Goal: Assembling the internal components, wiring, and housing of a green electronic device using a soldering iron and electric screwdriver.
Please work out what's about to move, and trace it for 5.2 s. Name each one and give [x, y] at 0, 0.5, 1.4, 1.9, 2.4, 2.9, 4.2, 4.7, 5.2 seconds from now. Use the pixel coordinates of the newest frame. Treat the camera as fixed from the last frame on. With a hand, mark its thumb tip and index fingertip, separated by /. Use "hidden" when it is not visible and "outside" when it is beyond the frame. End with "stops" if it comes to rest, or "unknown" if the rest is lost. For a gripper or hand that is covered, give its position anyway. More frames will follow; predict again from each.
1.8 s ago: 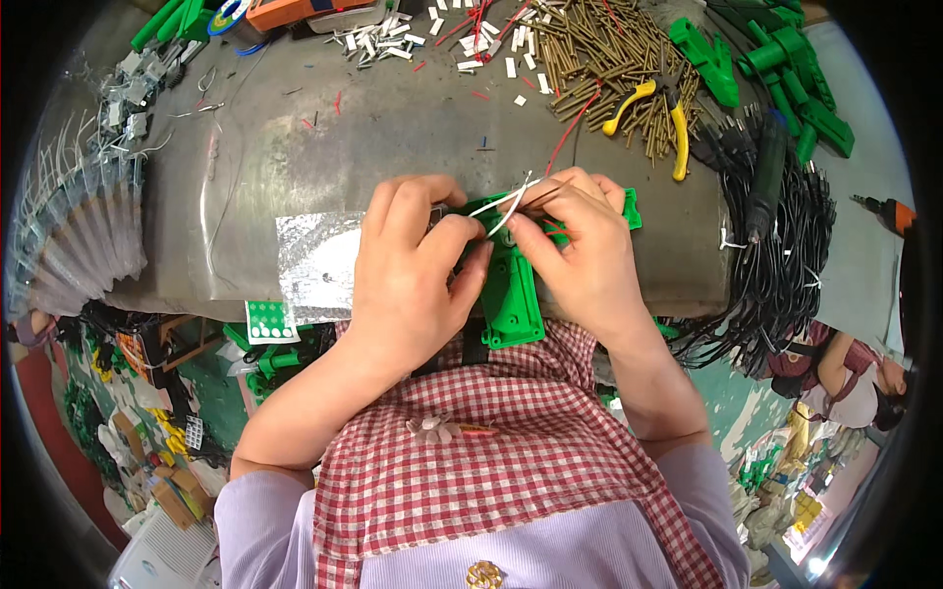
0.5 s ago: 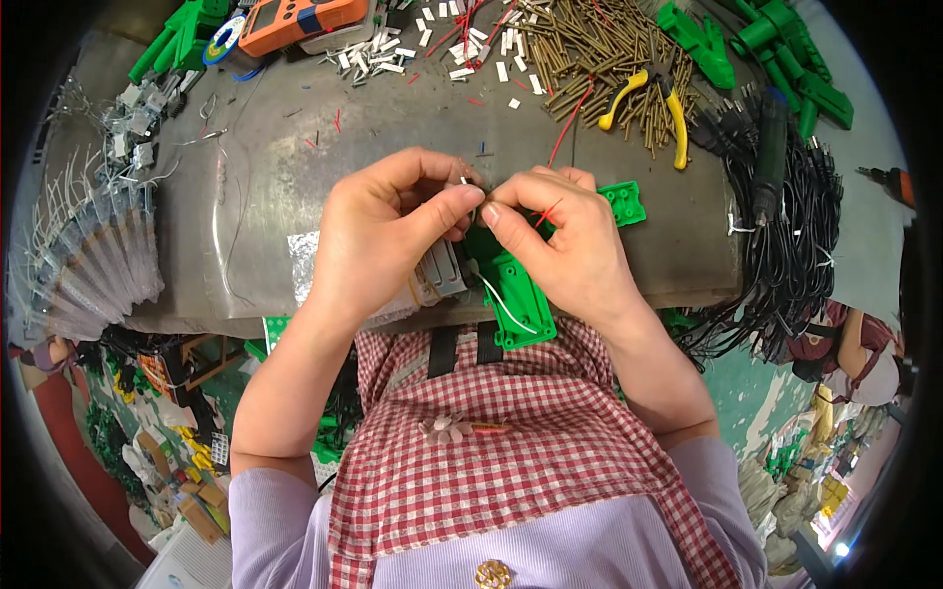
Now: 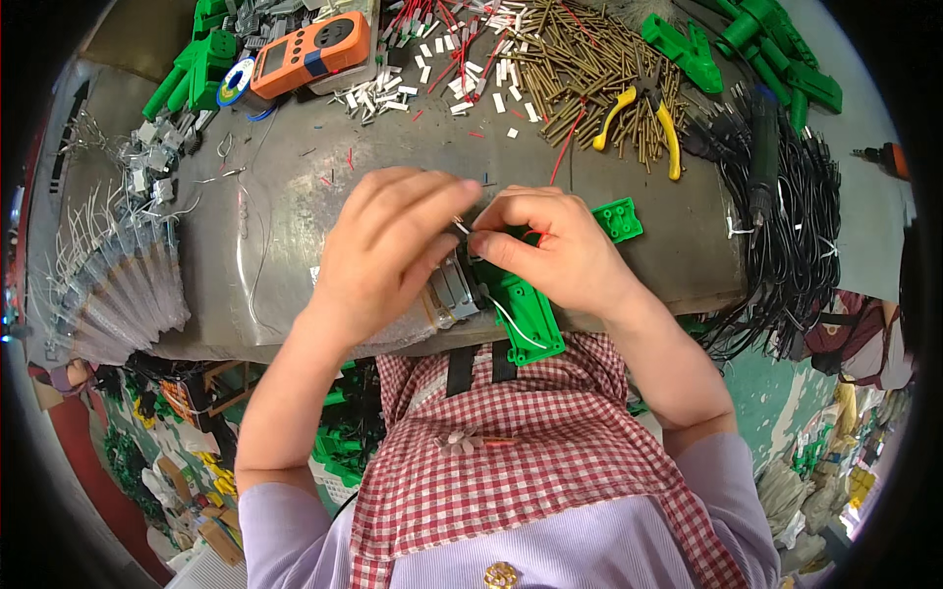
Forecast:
small white insulating sleeve: hidden hidden hidden hidden hidden hidden [402, 238] [410, 240] [430, 241]
left hand: [451, 229]/[460, 199] [429, 229]/[436, 216] [434, 245]/[431, 225] [443, 254]/[420, 226] [425, 240]/[423, 226] [440, 252]/[420, 236] [405, 240]/[405, 231] [410, 244]/[406, 231] [442, 252]/[443, 234]

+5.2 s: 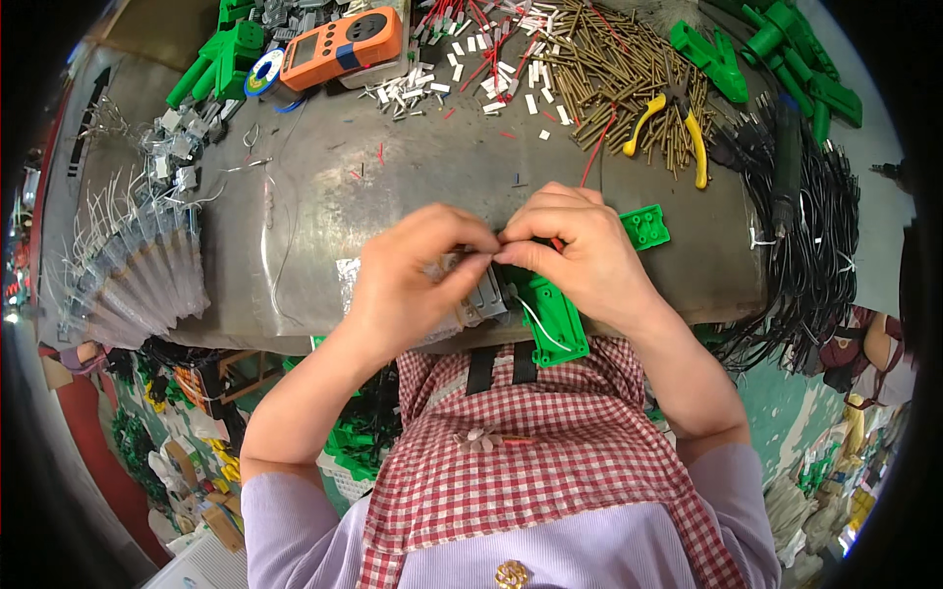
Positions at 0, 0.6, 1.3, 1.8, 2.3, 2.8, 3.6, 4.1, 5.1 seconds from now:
dark electric screwdriver: [785, 166] [785, 166] [799, 154] [813, 173] stops
bundled black power cord: hidden hidden hidden [775, 206] [724, 238] [851, 218] [749, 193] [760, 197] [767, 196]
small white insulating sleeve: [466, 240] [493, 243] [504, 242] stops
small white insulating sleeve: hidden hidden hidden hidden hidden hidden hidden [521, 88] [529, 141]
left hand: [475, 251]/[477, 234] [423, 230]/[410, 253] [414, 235]/[405, 263] [439, 333]/[417, 212] [616, 375]/[656, 319] [643, 361]/[685, 314] [521, 80]/[515, 70] [501, 96]/[500, 88] [533, 146]/[531, 135]
right hand: [504, 251]/[511, 243] [498, 261]/[507, 246] [787, 189]/[804, 155] [787, 237]/[795, 241] [708, 252]/[747, 218] [865, 193]/[865, 159] [611, 156]/[605, 157] [589, 167]/[580, 165] [594, 153]/[581, 158]

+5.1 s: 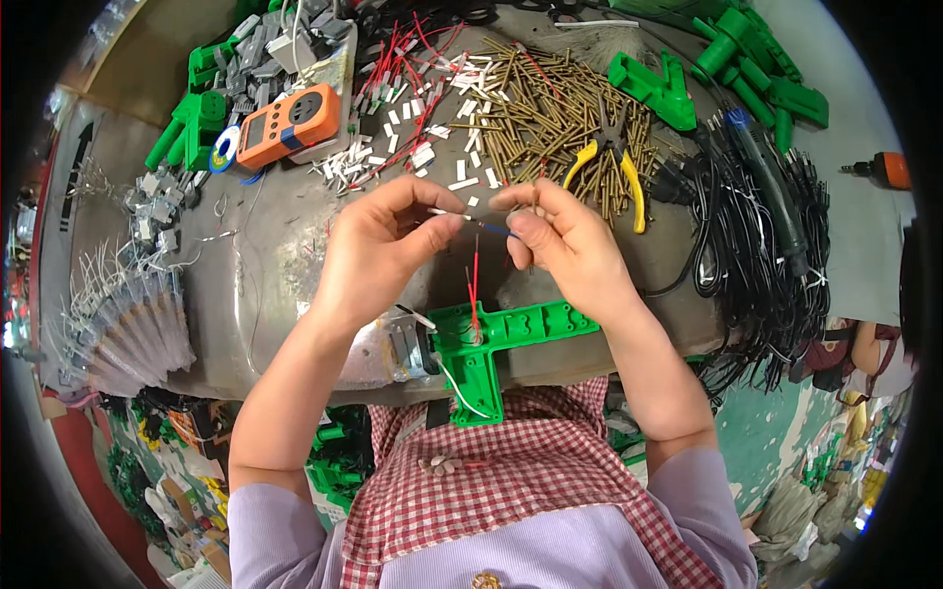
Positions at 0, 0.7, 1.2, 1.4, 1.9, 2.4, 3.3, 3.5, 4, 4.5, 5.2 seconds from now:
bundled black power cord: [700, 236] [701, 236] [701, 236] [705, 236] [707, 240] [711, 251] [669, 256] [659, 249] [653, 253] [661, 252] [646, 256]
small white insulating sleeve: [446, 214] [448, 241] hidden hidden hidden hidden hidden hidden hidden hidden hidden
left hand: [450, 219]/[449, 206] [459, 253]/[459, 239] [453, 263]/[460, 251] [452, 264]/[466, 253] [492, 252]/[497, 237] [467, 266]/[464, 246] [424, 346]/[425, 334] [419, 323]/[427, 307] [418, 316]/[427, 303] [440, 320]/[438, 307] [434, 308]/[435, 292]
right hand: [508, 219]/[499, 223] [473, 267]/[500, 280] [494, 262]/[507, 260] [495, 263]/[502, 255] [527, 253]/[518, 207] [516, 273]/[506, 223] [458, 328]/[458, 313] [446, 327]/[453, 315] [442, 328]/[448, 312] [469, 307]/[471, 289] [459, 298]/[465, 305]

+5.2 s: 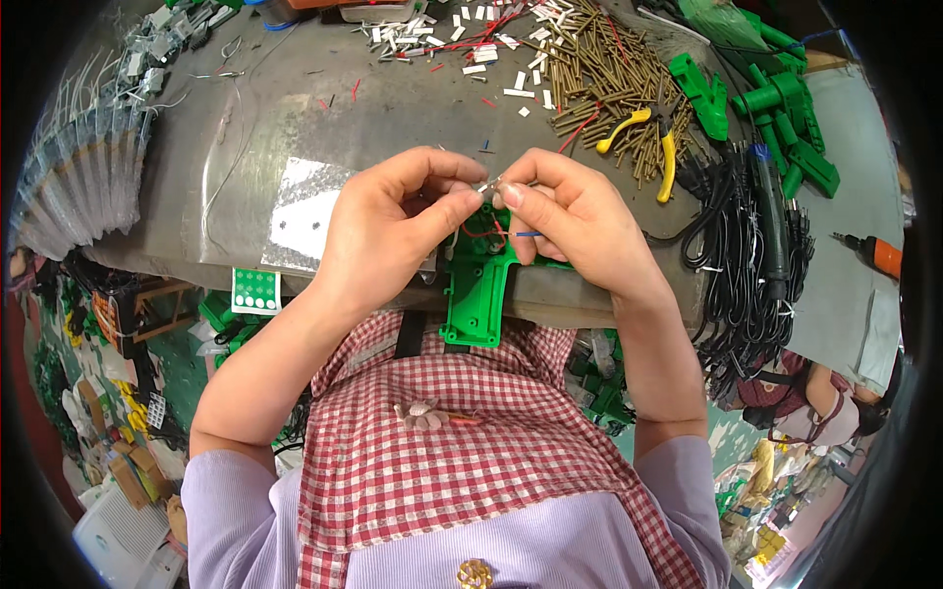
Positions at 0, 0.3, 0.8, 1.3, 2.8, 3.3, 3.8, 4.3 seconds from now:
bundled black power cord: [701, 211] [702, 209] [692, 207] [694, 210] [721, 217] [729, 223] stops
left hand: [471, 194]/[473, 180] [475, 208]/[471, 196] [467, 211]/[461, 199] [469, 210]/[465, 203] [460, 243]/[495, 211] [493, 186]/[512, 160] [482, 183]/[522, 160] [484, 194]/[485, 167]
right hand: [503, 192]/[499, 205] [499, 193]/[499, 204] [506, 197]/[500, 168] [495, 204]/[503, 188] [557, 157]/[550, 146] [512, 201]/[495, 199] [512, 203]/[519, 194] [519, 204]/[528, 192]

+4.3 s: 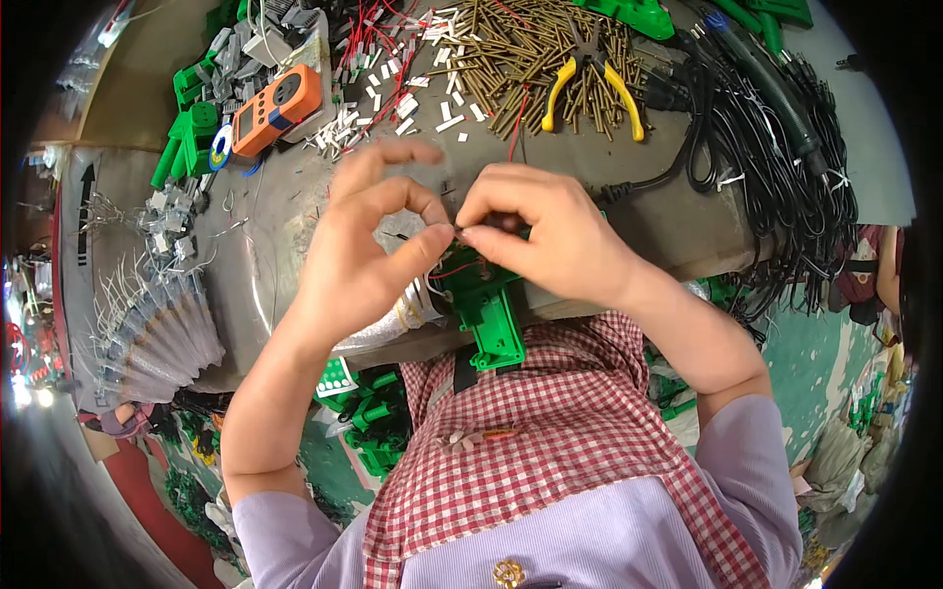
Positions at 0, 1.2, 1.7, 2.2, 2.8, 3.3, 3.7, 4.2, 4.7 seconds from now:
small white insulating sleeve: hidden hidden [417, 172] [421, 198] hidden hidden hidden [431, 167] [431, 167]
left hand: [440, 240]/[426, 220] [401, 131]/[393, 121] [402, 174]/[405, 161] [420, 206]/[418, 193] [452, 227]/[463, 208] [451, 209]/[442, 198] [406, 325]/[367, 232] [212, 192]/[209, 176] [292, 251]/[297, 229]
right hand: [467, 236]/[472, 219] [470, 234]/[482, 222] [469, 220]/[487, 211] [470, 223]/[486, 214] [490, 239]/[502, 225] [482, 235]/[497, 223] [477, 215]/[491, 206] [495, 167]/[490, 155] [458, 262]/[416, 248]

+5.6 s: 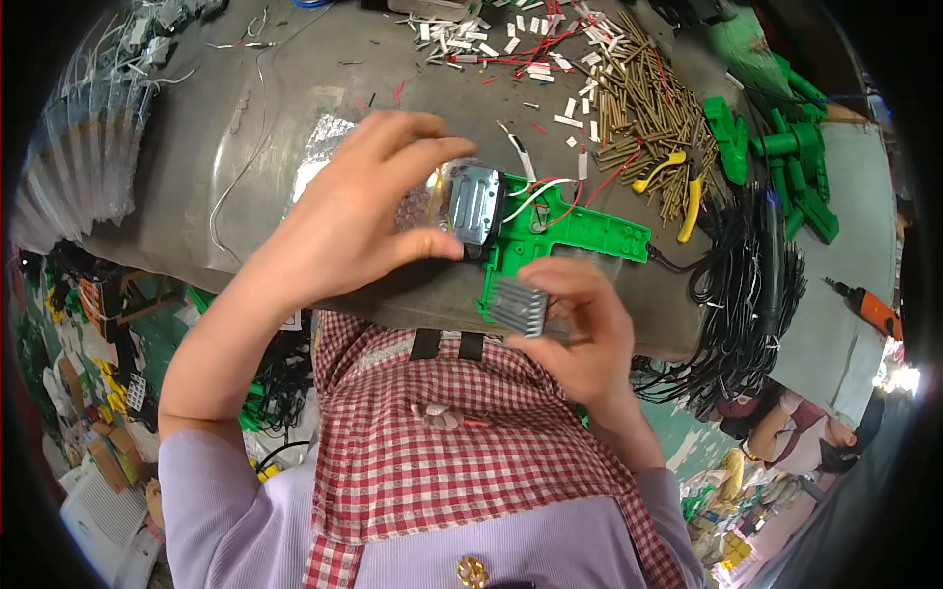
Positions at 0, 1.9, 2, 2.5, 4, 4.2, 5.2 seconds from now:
grey finned heat sink component: [522, 308] [534, 281] [529, 279] [444, 294] [478, 286] stops
left hand: [455, 248]/[460, 164] [452, 235]/[482, 159] [451, 233]/[482, 157] [452, 223]/[477, 163] [440, 289]/[443, 266] [433, 242]/[449, 181] [424, 240]/[434, 120]
right hand: [502, 339]/[534, 275] [523, 309]/[528, 260] [515, 312]/[515, 259] [400, 327]/[388, 295] [603, 345]/[596, 318] [626, 328]/[628, 306] [575, 324]/[589, 287]

